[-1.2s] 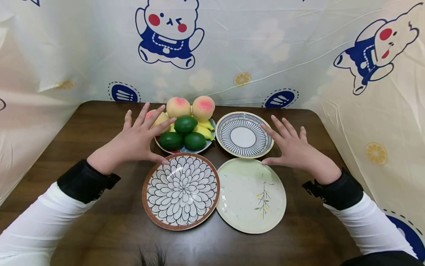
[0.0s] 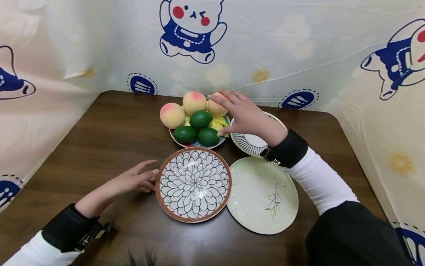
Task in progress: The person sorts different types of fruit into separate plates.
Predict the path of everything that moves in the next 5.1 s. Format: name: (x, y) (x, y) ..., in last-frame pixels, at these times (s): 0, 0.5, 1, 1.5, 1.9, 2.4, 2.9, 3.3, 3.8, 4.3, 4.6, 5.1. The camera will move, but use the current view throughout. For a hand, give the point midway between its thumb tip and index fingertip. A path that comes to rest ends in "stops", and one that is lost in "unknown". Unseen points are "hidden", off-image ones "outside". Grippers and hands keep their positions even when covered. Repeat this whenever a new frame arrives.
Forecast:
green lime: (201, 119) (201, 119) (197, 121) (196, 122) (196, 122) (201, 122) (193, 141) (199, 170) (209, 193) stops
left hand: (154, 166) (165, 176) (167, 179) stops
right hand: (213, 116) (190, 120) (190, 123) (191, 122) (191, 122) (193, 122) (186, 144) (191, 178) (202, 201) (203, 201) (203, 200) (200, 198)

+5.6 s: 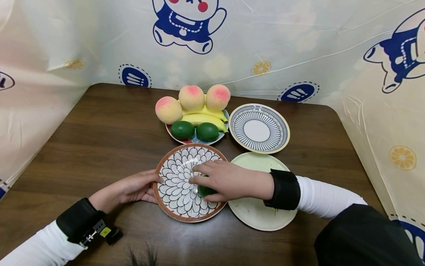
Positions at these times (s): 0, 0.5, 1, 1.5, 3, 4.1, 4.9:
green lime: (207, 132) (207, 132) (207, 132) (208, 134) (208, 131) (195, 132) (173, 183)
right hand: (194, 191) (194, 146) (204, 135) (201, 136) (200, 134) (186, 137) (170, 192)

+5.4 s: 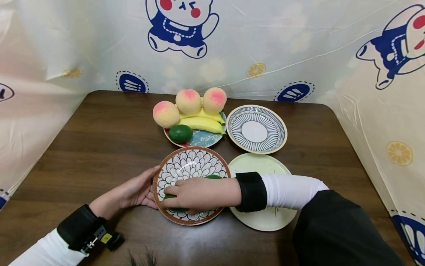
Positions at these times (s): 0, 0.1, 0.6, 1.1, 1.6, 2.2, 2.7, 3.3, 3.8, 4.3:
green lime: (181, 134) (181, 134) (181, 134) (181, 134) (181, 134) (181, 134) (179, 134) (182, 136) (188, 134) (192, 133)
right hand: (172, 210) (172, 212) (172, 213) (154, 176) (157, 137) (164, 134) (167, 141) (173, 140) (180, 138) (180, 134)

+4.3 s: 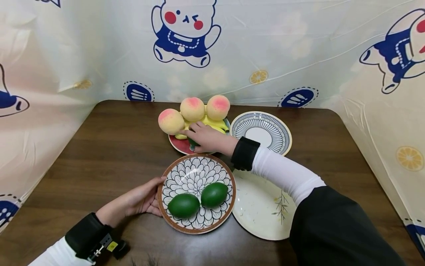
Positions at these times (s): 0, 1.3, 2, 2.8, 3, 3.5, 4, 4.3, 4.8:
green lime: (196, 140) (196, 137) (199, 166) (199, 168) (199, 170) (199, 171) (200, 176) stops
right hand: (185, 141) (185, 139) (189, 173) (191, 174) (191, 175) (190, 174) (217, 158) (246, 152) (286, 153)

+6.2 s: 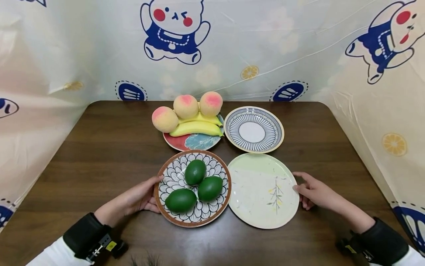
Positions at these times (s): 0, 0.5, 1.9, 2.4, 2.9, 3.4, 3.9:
left hand: (165, 182) (160, 187) (155, 102) (164, 109) (167, 115) stops

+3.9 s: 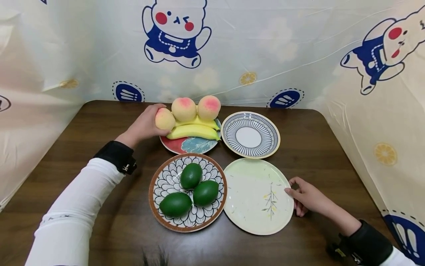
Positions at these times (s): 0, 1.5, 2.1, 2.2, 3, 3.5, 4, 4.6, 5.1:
yellow-pink peach: (164, 120) (197, 109) (234, 127) (238, 135) (244, 163) (247, 166) stops
left hand: (164, 119) (199, 109) (237, 130) (241, 138) (248, 168) (251, 171) (249, 172) (253, 170) (243, 151)

